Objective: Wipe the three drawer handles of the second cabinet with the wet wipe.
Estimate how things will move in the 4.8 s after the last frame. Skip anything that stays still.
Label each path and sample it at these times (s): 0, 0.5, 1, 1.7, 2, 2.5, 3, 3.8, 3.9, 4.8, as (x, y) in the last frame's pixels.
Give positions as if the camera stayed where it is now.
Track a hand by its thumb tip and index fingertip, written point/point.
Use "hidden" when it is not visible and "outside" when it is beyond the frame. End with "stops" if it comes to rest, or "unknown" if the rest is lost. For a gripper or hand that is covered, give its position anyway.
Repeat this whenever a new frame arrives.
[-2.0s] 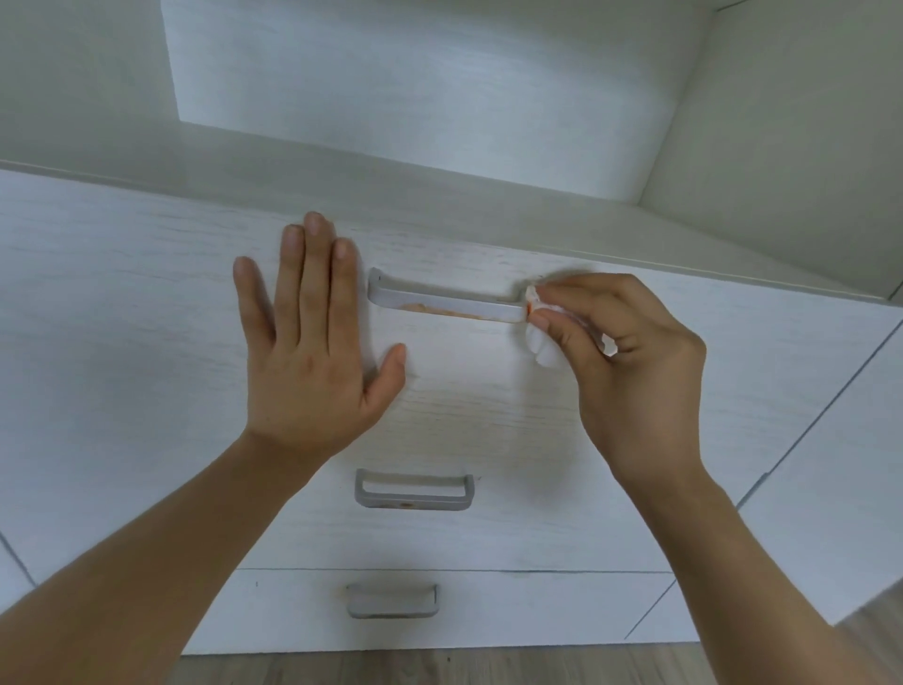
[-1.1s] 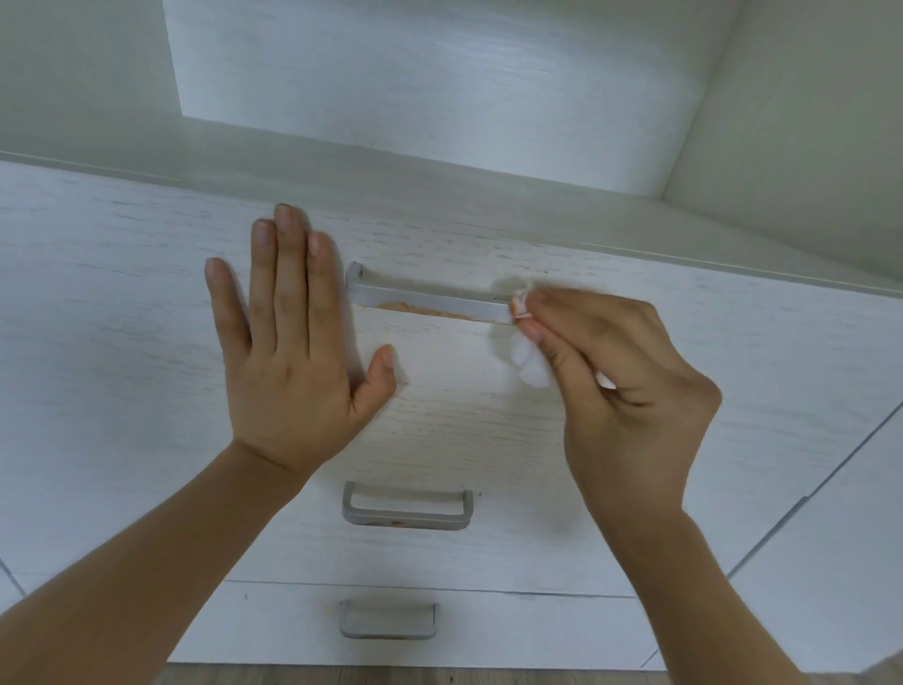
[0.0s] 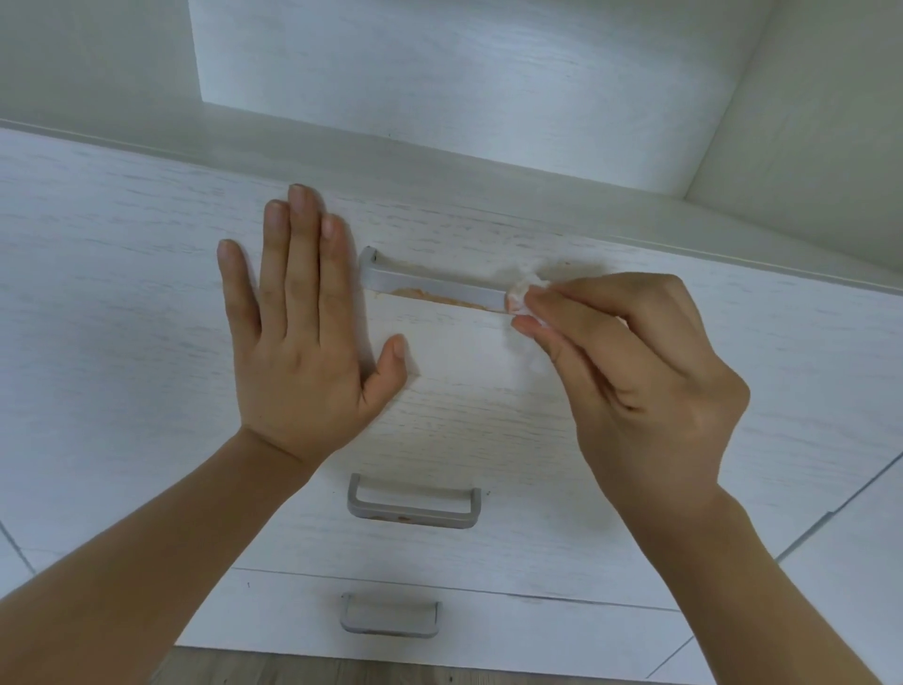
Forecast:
white wet wipe: (521, 302) (515, 297) (529, 298) (485, 291) (489, 298) (484, 297) (449, 293) (425, 280) (410, 280) (393, 273)
left hand: (393, 309)/(314, 201) (392, 310)/(312, 202) (390, 310)/(313, 204) (391, 311)/(318, 206) (391, 314)/(319, 207) (367, 312)/(318, 204) (368, 320)/(324, 211) (362, 322)/(324, 213) (364, 321)/(326, 216) (358, 322)/(331, 219)
right hand: (535, 301)/(536, 288) (536, 305)/(541, 293) (541, 307)/(545, 296) (512, 297)/(507, 286) (506, 309)/(505, 287) (504, 301)/(505, 285) (463, 299)/(462, 279) (437, 288)/(440, 273) (422, 288)/(425, 273) (405, 279)/(403, 267)

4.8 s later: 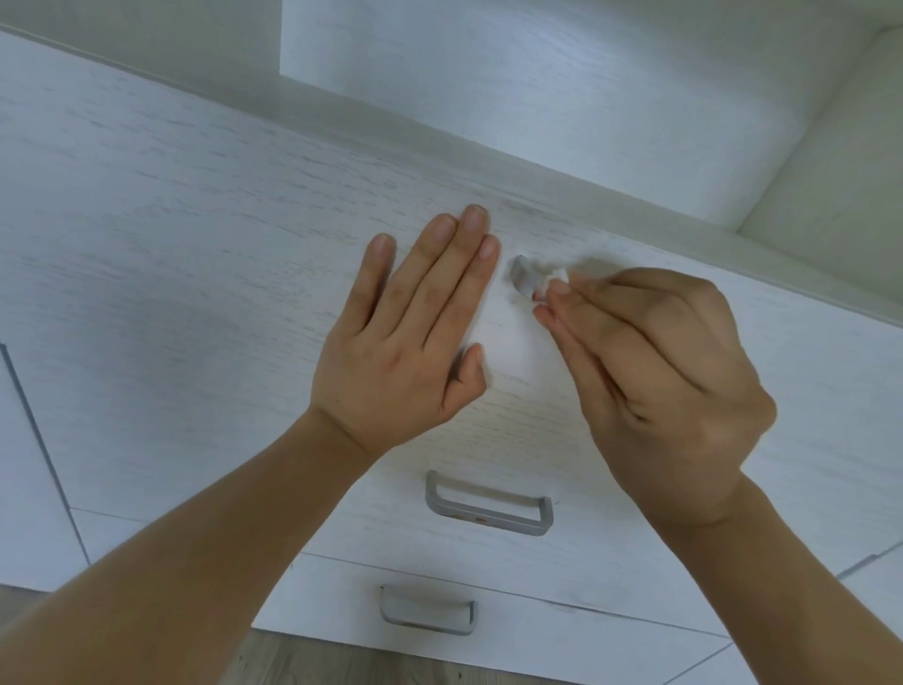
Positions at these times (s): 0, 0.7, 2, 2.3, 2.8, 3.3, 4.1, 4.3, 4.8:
white wet wipe: (549, 285) (546, 285) (524, 269) (559, 270) (518, 316) (580, 347) (596, 307) (610, 309) (667, 342)
left hand: (477, 325)/(481, 222) (461, 320)/(480, 225) (457, 322)/(458, 217) (455, 324)/(460, 221) (458, 325)/(462, 221) (454, 322)/(460, 218) (465, 320)/(478, 224) (468, 324)/(483, 228) (467, 325)/(488, 234)
right hand: (560, 292)/(562, 281) (555, 291)/(563, 280) (536, 288)/(541, 279) (564, 279)/(561, 272) (503, 255)/(503, 260) (563, 301)/(560, 294) (603, 309)/(609, 302) (622, 317)/(627, 304) (665, 334)/(683, 316)

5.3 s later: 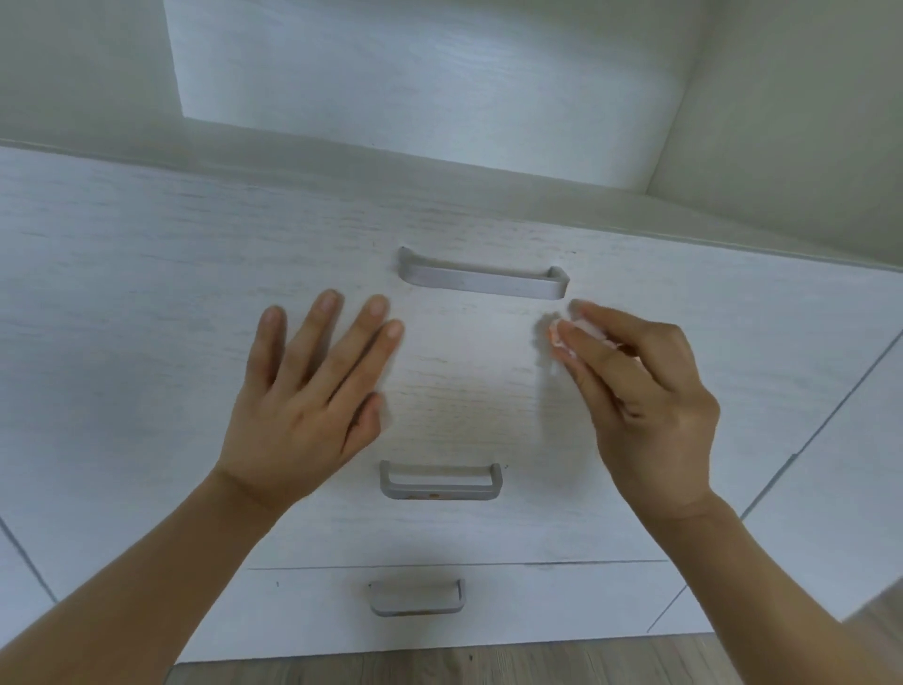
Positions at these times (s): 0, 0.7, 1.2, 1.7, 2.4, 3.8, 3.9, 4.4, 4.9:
white wet wipe: (559, 336) (457, 484) (465, 497) (480, 497) (505, 514) (479, 522) (481, 524) (474, 523) (465, 528)
left hand: (374, 375)/(382, 304) (377, 496)/(348, 436) (390, 491)/(354, 442) (390, 488)/(349, 436) (392, 489)/(344, 438) (391, 490)/(347, 440) (392, 491)/(348, 440) (392, 494)/(354, 443) (393, 500)/(354, 459)
right hand: (571, 343)/(571, 321) (462, 492)/(458, 468) (470, 502)/(469, 491) (484, 494)/(485, 483) (513, 489)/(503, 468) (481, 492)/(489, 476) (483, 495)/(492, 482) (470, 493)/(477, 483) (464, 496)/(466, 488)

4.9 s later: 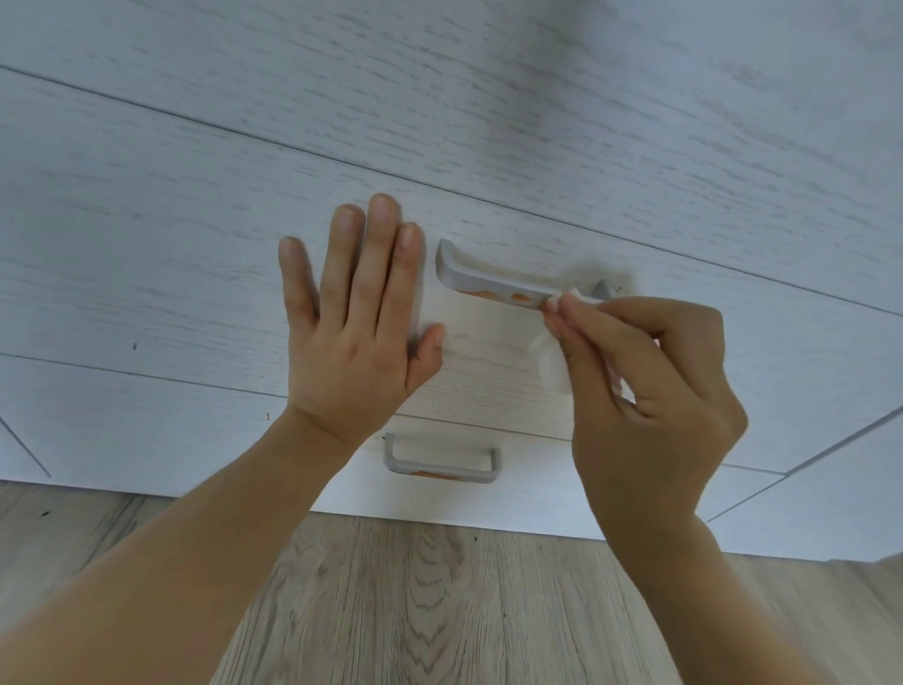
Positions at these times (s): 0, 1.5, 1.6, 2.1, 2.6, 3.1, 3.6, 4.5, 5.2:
white wet wipe: (557, 353) (498, 326) (514, 331) (497, 327) (504, 327) (477, 322) (465, 311) (468, 273) (450, 299)
left hand: (441, 318)/(401, 222) (426, 318)/(405, 225) (422, 315)/(398, 224) (419, 325)/(409, 235) (423, 330)/(405, 239) (422, 329)/(406, 237) (421, 327)/(406, 237) (398, 320)/(398, 231) (396, 321)/(399, 235)
right hand: (564, 307)/(570, 295) (509, 281)/(511, 269) (520, 283)/(526, 271) (501, 282)/(504, 267) (514, 270)/(518, 255) (482, 277)/(484, 265) (479, 257)/(479, 249) (480, 281)/(477, 267) (457, 263)/(441, 277)

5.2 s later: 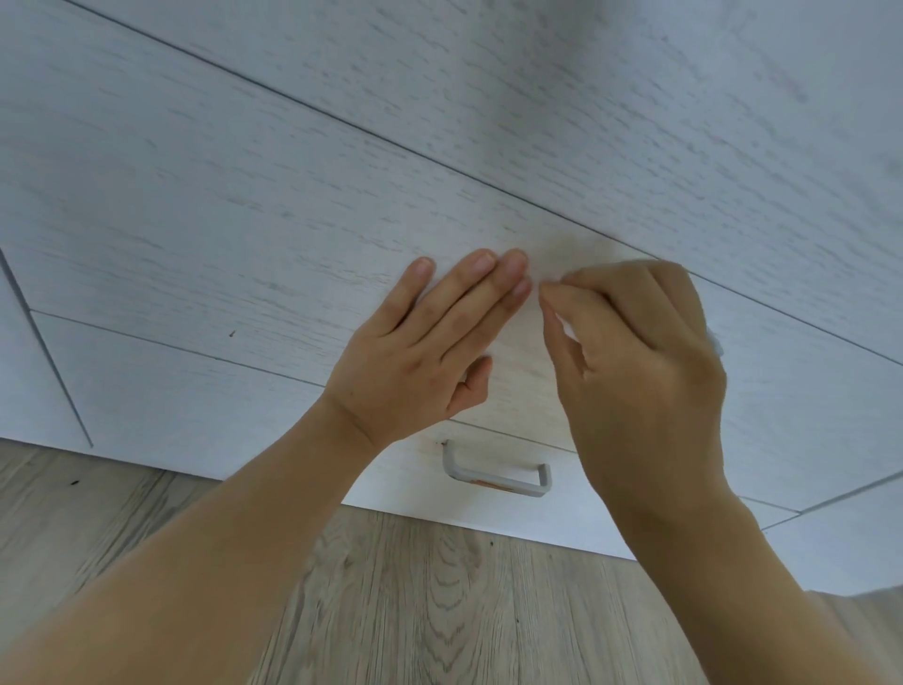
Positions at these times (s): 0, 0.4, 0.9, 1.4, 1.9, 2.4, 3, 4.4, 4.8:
white wet wipe: (567, 329) (605, 308) (665, 330) (715, 395) (705, 430) (626, 536) (557, 508) (544, 489) (557, 512)
left hand: (486, 337)/(522, 261) (486, 339)/(522, 263) (485, 338)/(519, 262) (490, 337)/(518, 261) (488, 336)/(513, 258) (428, 452)/(452, 380) (452, 451)/(454, 396) (452, 453)/(449, 416) (452, 453)/(448, 415)
right hand: (578, 296)/(562, 307) (613, 323)/(615, 309) (654, 340)/(668, 332) (739, 362)/(750, 341) (727, 383)/(727, 365) (621, 501)/(625, 487) (562, 486)/(555, 467) (551, 490)/(552, 481) (567, 493)/(565, 482)

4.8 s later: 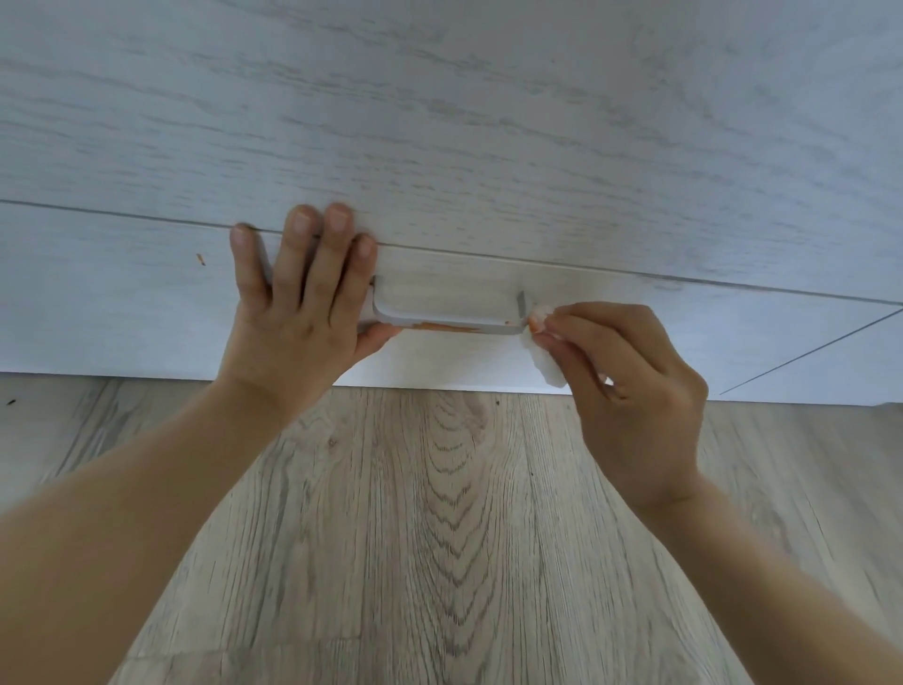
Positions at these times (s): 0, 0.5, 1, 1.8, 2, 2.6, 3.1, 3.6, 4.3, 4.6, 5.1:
white wet wipe: (543, 349) (535, 356) (521, 341) (529, 354) (502, 357) (500, 358) (477, 362) (478, 362) (462, 363) (457, 359) (455, 354)
right hand: (555, 322)/(553, 309) (544, 325)/(537, 315) (514, 347)/(515, 321) (530, 315)/(528, 306) (498, 317)/(498, 311) (495, 321)/(493, 310) (466, 319)/(469, 312) (460, 319)/(462, 308) (446, 313)/(452, 305) (440, 308)/(446, 302) (431, 312)/(438, 303)

